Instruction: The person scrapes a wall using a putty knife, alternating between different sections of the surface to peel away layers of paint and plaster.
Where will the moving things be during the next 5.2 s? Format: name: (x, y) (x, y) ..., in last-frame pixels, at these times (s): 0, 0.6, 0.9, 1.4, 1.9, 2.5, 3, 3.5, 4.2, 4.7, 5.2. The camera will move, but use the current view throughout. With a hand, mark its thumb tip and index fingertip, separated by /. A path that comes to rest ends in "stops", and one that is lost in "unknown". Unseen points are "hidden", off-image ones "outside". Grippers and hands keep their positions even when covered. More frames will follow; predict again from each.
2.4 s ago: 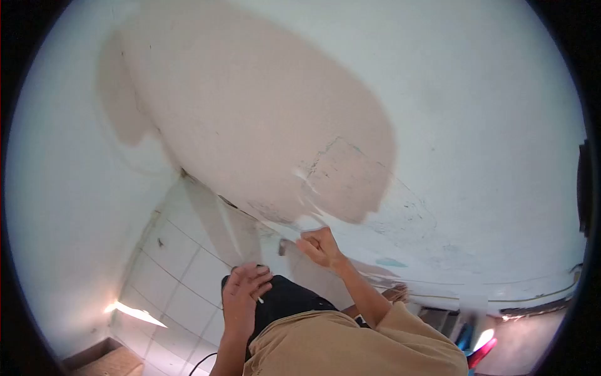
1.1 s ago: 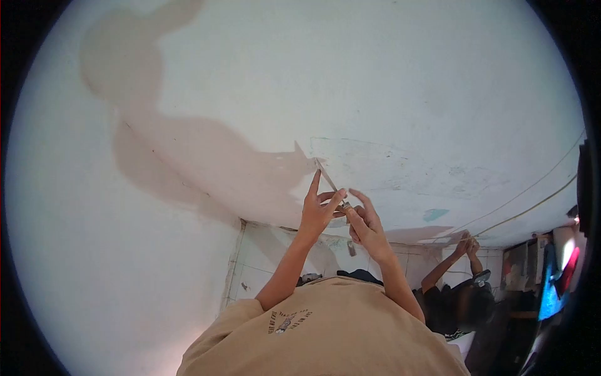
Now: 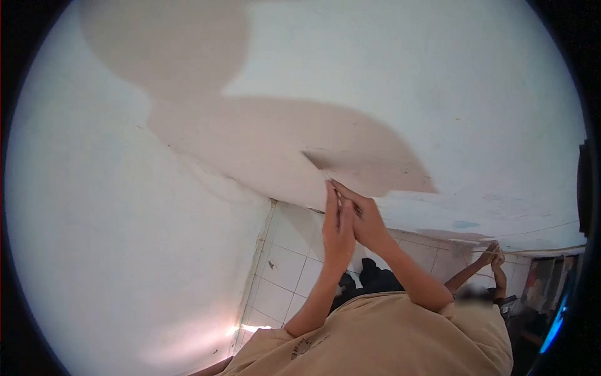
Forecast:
putty knife with wooden handle: (329, 180) (334, 182) (322, 177) (342, 198) (329, 185) (335, 191) (348, 211) (342, 199) (341, 202) (367, 225) (405, 219)
left hand: (346, 203)/(333, 184) (349, 210)/(335, 187) (342, 203)/(328, 188) (360, 239)/(344, 207) (325, 243)/(323, 220) (309, 253)/(304, 231) (309, 260)/(304, 240) (314, 262)/(310, 245) (311, 249)/(307, 234) (318, 256)/(319, 243) (310, 253)/(314, 244)
right hand: (345, 199)/(337, 178) (349, 206)/(339, 190) (342, 205)/(334, 184) (350, 228)/(349, 203) (340, 209)/(339, 189) (343, 207)/(339, 187) (354, 231)/(353, 217) (351, 213)/(347, 200) (344, 218)/(343, 203) (371, 239)/(371, 228) (383, 229)/(385, 231)

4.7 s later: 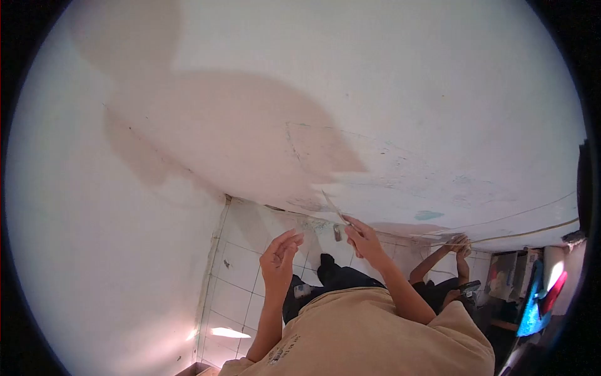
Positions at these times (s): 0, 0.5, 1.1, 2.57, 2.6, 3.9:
putty knife with wooden handle: (340, 214) (388, 203) (353, 249) (369, 219) (369, 225) (375, 219)
left hand: (293, 245)/(293, 231) (285, 241)/(288, 232) (270, 246)/(274, 238) (265, 255)/(268, 247) stops
right hand: (346, 228)/(344, 217) (366, 213)/(366, 217) (354, 249)/(361, 241) (369, 233)/(372, 234) (370, 235)/(373, 236) (377, 226)/(380, 225)

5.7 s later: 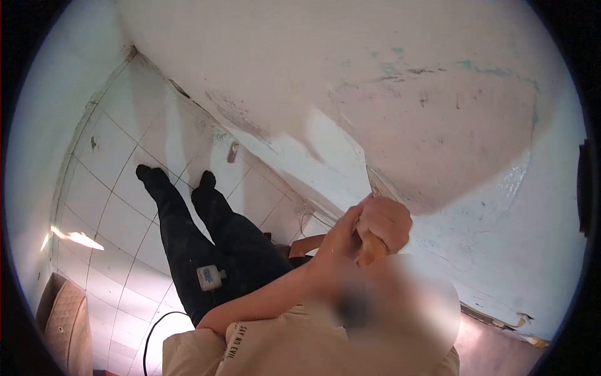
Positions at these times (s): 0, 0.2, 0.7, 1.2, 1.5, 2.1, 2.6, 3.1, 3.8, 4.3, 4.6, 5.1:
putty knife with wooden handle: (377, 196) (378, 190) (378, 193) (382, 196) (382, 193) (395, 206) (392, 204) (364, 190) (364, 192) (371, 193) (364, 191) (357, 188)
left hand: (370, 214)/(374, 202) (374, 214)/(380, 201) (356, 195)/(373, 196) (351, 188)/(369, 184) (350, 190)/(365, 185) (366, 210)/(372, 192) (374, 209)/(369, 183) (358, 211)/(358, 176) (343, 191)/(355, 182) (341, 185)/(354, 177) (336, 184)/(350, 178) (332, 181)/(354, 179)
right hand: (351, 247)/(368, 229) (355, 250)/(372, 227) (351, 252)/(369, 228) (346, 232)/(359, 230) (354, 256)/(366, 253) (365, 223)/(367, 226) (348, 218)/(362, 214) (330, 250)/(346, 232) (330, 250)/(349, 231) (330, 251)/(351, 233) (338, 234)/(355, 225) (326, 219)/(346, 212)

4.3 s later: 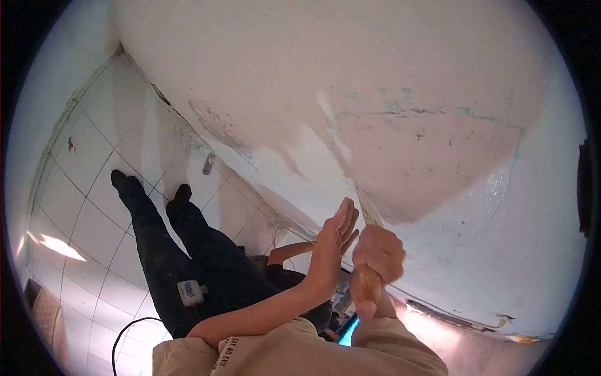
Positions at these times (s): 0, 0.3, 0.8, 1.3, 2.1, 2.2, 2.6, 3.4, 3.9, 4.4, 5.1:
putty knife with wooden handle: (373, 224) (359, 218) (356, 217) (360, 220) (355, 218) (354, 216) (352, 208) (369, 218) (356, 208) (361, 210) (367, 225)
left hand: (343, 215)/(350, 204) (340, 214)/(346, 205) (334, 210)/(349, 205) (333, 215)/(339, 203) (336, 211)/(348, 204) (337, 206)/(350, 203) (338, 206)/(354, 204) (357, 213)/(353, 192) (339, 217)/(347, 196) (339, 219)/(344, 200) (330, 214)/(334, 196)
right hand: (337, 276)/(353, 258) (333, 255)/(348, 247) (332, 247)/(346, 238) (322, 227)/(338, 228) (329, 242)/(343, 240) (323, 247)/(337, 239) (345, 252)/(346, 241) (403, 272)/(368, 261) (367, 288)/(355, 260) (363, 235)/(361, 257) (375, 304)/(360, 274)

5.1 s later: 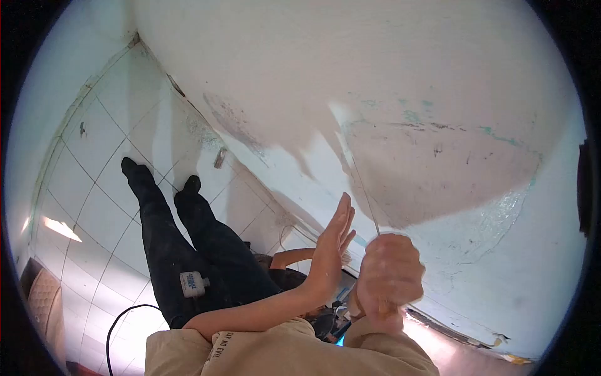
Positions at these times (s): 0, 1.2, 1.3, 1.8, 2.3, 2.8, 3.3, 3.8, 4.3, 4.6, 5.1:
putty knife with wooden handle: (377, 231) (363, 230) (356, 215) (317, 241) (286, 367) outside (212, 345) (365, 248) (372, 247) (379, 240) (334, 239)
left hand: (340, 216)/(346, 198) (331, 213)/(337, 196) (329, 208)/(337, 192) (261, 217)/(262, 191) (252, 294)/(276, 283) (153, 312)/(160, 268) (161, 350)/(135, 284) (123, 310)/(122, 272) (164, 284)/(168, 250) (167, 294)/(168, 257) (184, 307)/(185, 269)
right hand: (379, 314)/(366, 280) (360, 287)/(359, 269) (357, 304)/(345, 267) (358, 286)/(331, 269) outside/(268, 371) outside/(236, 375) (224, 351)/(206, 349) (362, 255)/(356, 246) (375, 247)/(370, 242) (379, 243)/(372, 237) (334, 241)/(323, 238)

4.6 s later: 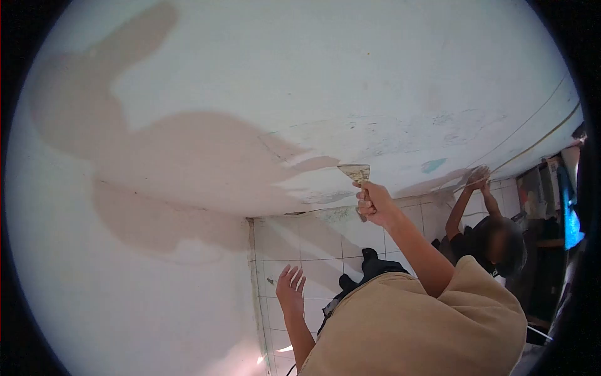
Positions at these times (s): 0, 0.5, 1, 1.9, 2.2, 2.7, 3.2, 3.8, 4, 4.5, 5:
putty knife with wooden handle: (361, 180) (370, 199) (353, 268) (374, 203) (368, 176) (365, 171) (362, 173) (355, 176) (357, 179) (356, 177) (352, 178)
left hand: (286, 275)/(288, 266) (286, 272)/(290, 263) (283, 312)/(284, 303) (293, 272)/(296, 266) (311, 249)/(312, 242) (366, 173)/(355, 169) (359, 169)/(345, 168) (358, 174)/(345, 170) stops
right hand: (360, 182)/(354, 184) (369, 201)/(365, 205) (354, 274)/(359, 272) (385, 216)/(387, 207) (378, 194)/(381, 185) (384, 186)/(377, 169) (381, 183)/(369, 172) (371, 184)/(365, 179) (370, 189)/(365, 182) (370, 185)/(365, 179) (366, 187)/(362, 182)

